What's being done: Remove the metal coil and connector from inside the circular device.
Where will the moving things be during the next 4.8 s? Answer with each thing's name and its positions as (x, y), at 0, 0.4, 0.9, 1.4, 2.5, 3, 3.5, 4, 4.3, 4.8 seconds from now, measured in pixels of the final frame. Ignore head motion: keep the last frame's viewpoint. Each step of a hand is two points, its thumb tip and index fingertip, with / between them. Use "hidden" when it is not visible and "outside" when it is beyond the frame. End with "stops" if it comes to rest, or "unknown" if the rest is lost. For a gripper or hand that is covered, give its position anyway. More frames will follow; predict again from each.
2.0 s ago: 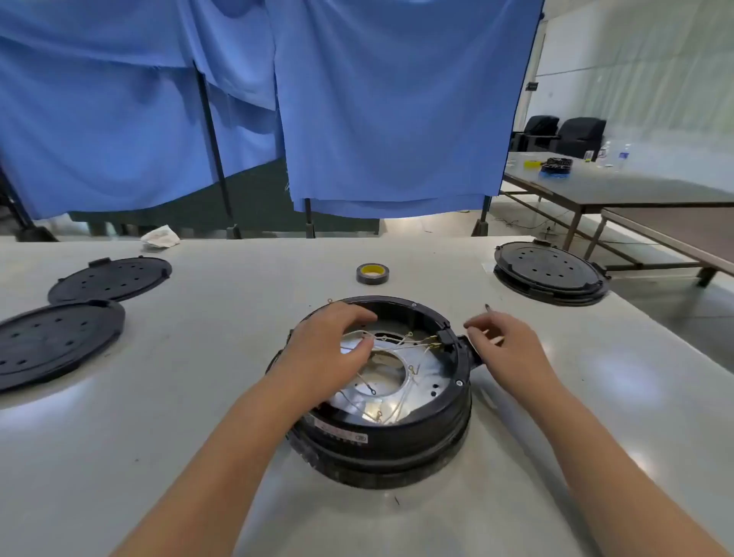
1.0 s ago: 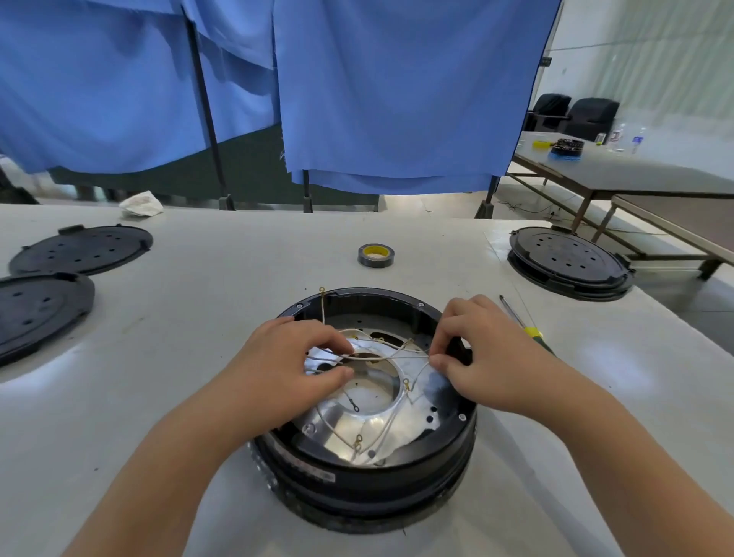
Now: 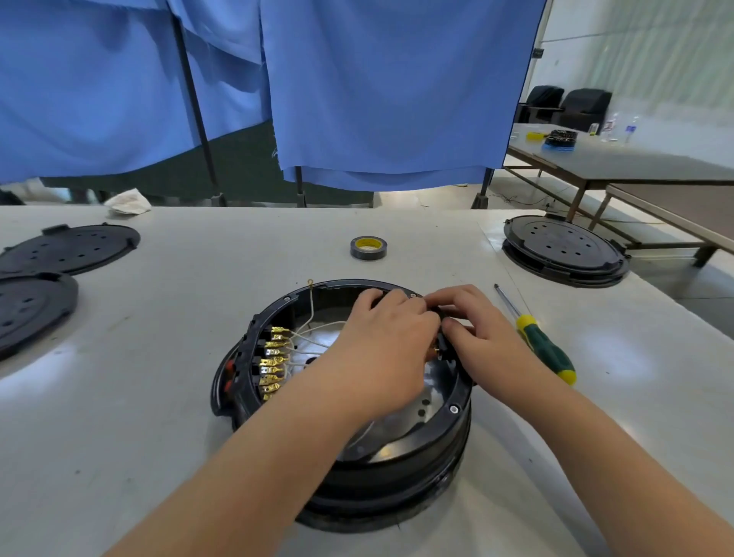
left hand: (435, 336)/(435, 330) (430, 337)/(424, 338) (437, 333)/(428, 336) (430, 350)/(407, 371) (426, 329)/(430, 332) (425, 326)/(428, 331) (424, 324)/(428, 329) (420, 324)/(427, 329) (416, 325)/(423, 326) (414, 329)/(421, 332)

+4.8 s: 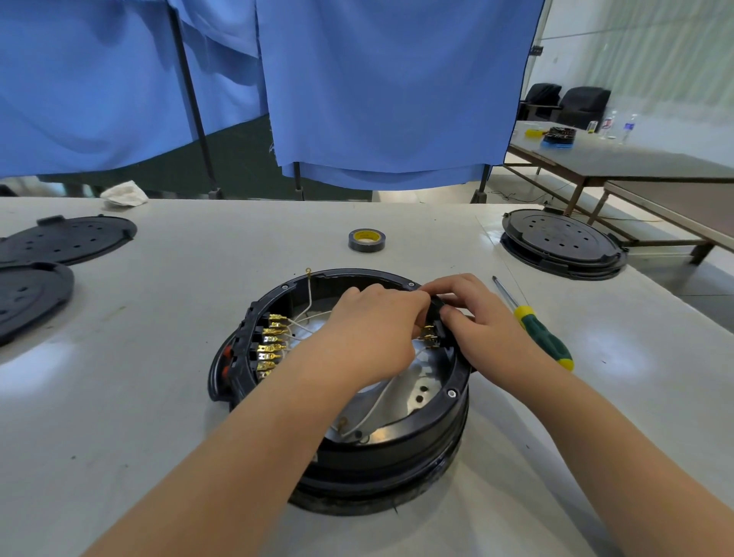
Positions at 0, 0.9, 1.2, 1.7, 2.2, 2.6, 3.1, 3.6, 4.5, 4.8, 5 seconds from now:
left hand: (412, 318)/(418, 320) (414, 318)/(421, 309) (408, 315)/(415, 314) (413, 305)/(425, 280) (424, 325)/(420, 335) (417, 327)/(420, 335) (405, 332)/(409, 337) (417, 332)/(421, 326) (417, 340)/(429, 349) (433, 355)/(433, 342) (423, 331)/(426, 298)
right hand: (444, 304)/(416, 292) (443, 306)/(416, 294) (445, 305)/(413, 295) (442, 305)/(413, 297) (443, 306)/(425, 305) stops

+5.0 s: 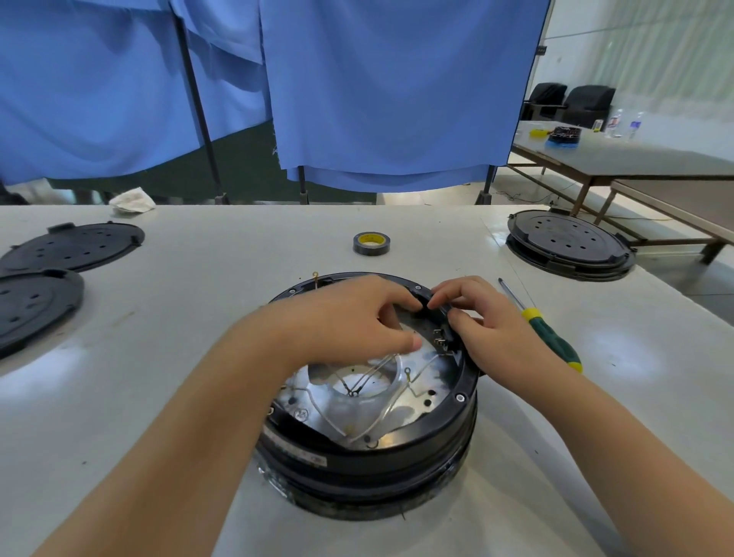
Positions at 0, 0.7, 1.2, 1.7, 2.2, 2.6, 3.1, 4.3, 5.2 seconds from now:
round black device housing: (358, 393) (394, 380) (398, 382) (405, 385) (406, 387) (404, 387) (405, 388) (404, 387) (398, 388)
white wire with brass terminals: hidden (365, 314) (365, 314) hidden hidden hidden (336, 331) (366, 300) (394, 260)
left hand: (429, 334)/(432, 301) (300, 289)/(313, 277) (301, 300)/(320, 289) (305, 304)/(324, 295) (305, 302)/(322, 293) (305, 303)/(322, 294) (304, 304)/(322, 294) (306, 303)/(322, 293) (311, 319)/(318, 296)
right hand: (450, 309)/(429, 308) (478, 302)/(452, 297) (420, 297)/(398, 290) (312, 325)/(313, 326) (314, 322)/(313, 325) (315, 323)/(314, 327) (316, 323)/(316, 327) (338, 269)/(330, 276) (450, 229)/(448, 228)

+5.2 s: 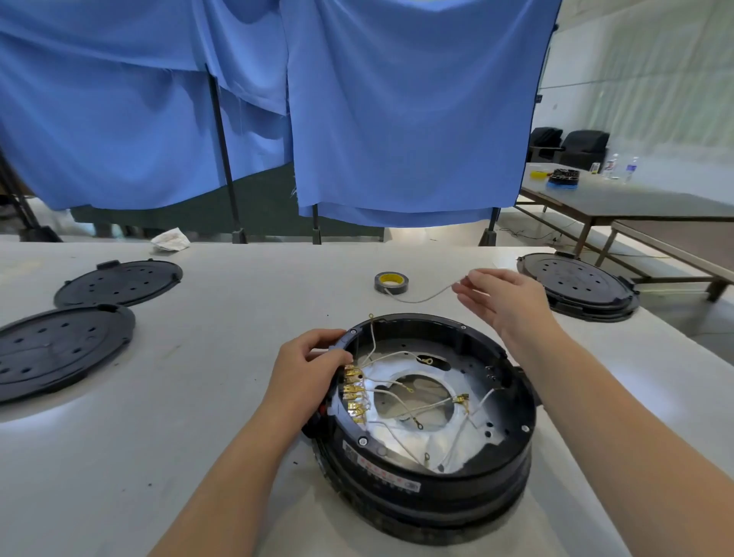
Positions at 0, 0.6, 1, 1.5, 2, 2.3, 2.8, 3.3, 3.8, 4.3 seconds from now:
white wire with brass terminals: (395, 396) (395, 396) (395, 396) (397, 403) (399, 411) (399, 412) (400, 413) (398, 405) (437, 321) (518, 319)
left hand: (348, 355)/(355, 335) (342, 357)/(353, 337) (342, 356)/(353, 336) (344, 355)/(355, 334) (338, 344)/(350, 332) stops
right hand: (470, 276)/(468, 275) (500, 349)/(495, 348) (488, 319)/(478, 312) (354, 360)/(347, 365) (339, 375)/(334, 372) (340, 375)/(334, 378) (341, 375)/(337, 376) (354, 345)/(352, 356) (420, 279)/(412, 289) (487, 279)/(491, 279)

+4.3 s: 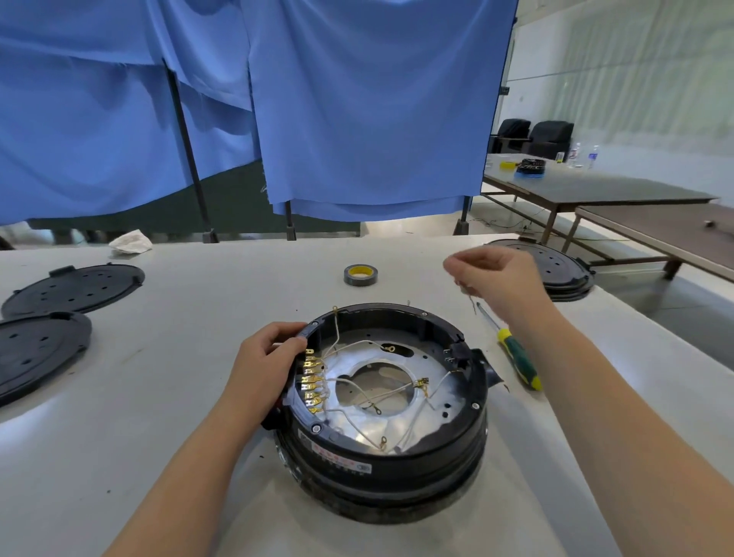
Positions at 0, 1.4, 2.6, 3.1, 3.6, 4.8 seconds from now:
white wire with brass terminals: (356, 390) (356, 390) (356, 390) (356, 390) (333, 405) hidden
right hand: (444, 265)/(448, 264) (304, 354)/(294, 353) (299, 383)/(306, 384) (306, 379)/(317, 385) (316, 369)/(328, 374) (317, 396)/(300, 398)

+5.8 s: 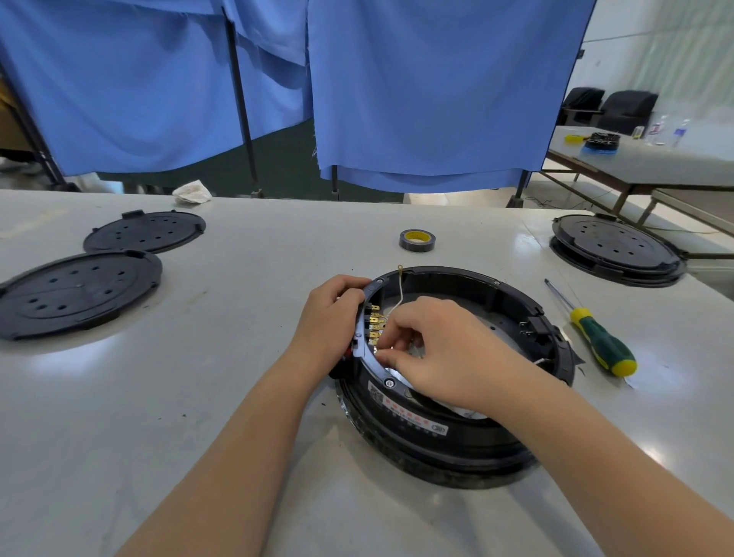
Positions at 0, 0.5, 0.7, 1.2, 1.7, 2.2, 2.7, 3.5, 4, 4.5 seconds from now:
round black device housing: (455, 374) (455, 375) (454, 374) (454, 374) (449, 376) (437, 377) (432, 375) (435, 379) stops
white wire with brass terminals: hidden hidden hidden hidden (446, 335) (529, 257) hidden hidden hidden hidden
left hand: (355, 289)/(376, 281) (355, 291)/(376, 282) (356, 290)/(377, 281) (356, 292)/(377, 283) (374, 306)/(377, 286) (363, 310)/(373, 287) (358, 309)/(368, 287) (355, 299)/(368, 286) stops
right hand: (373, 355)/(380, 358) (372, 355)/(387, 358) (373, 354)/(385, 358) (375, 354)/(387, 358) (409, 283)/(414, 286) (511, 224)/(515, 229) (498, 292)/(504, 301) (377, 311)/(368, 312) (368, 316)/(357, 316) (362, 316)/(357, 316)

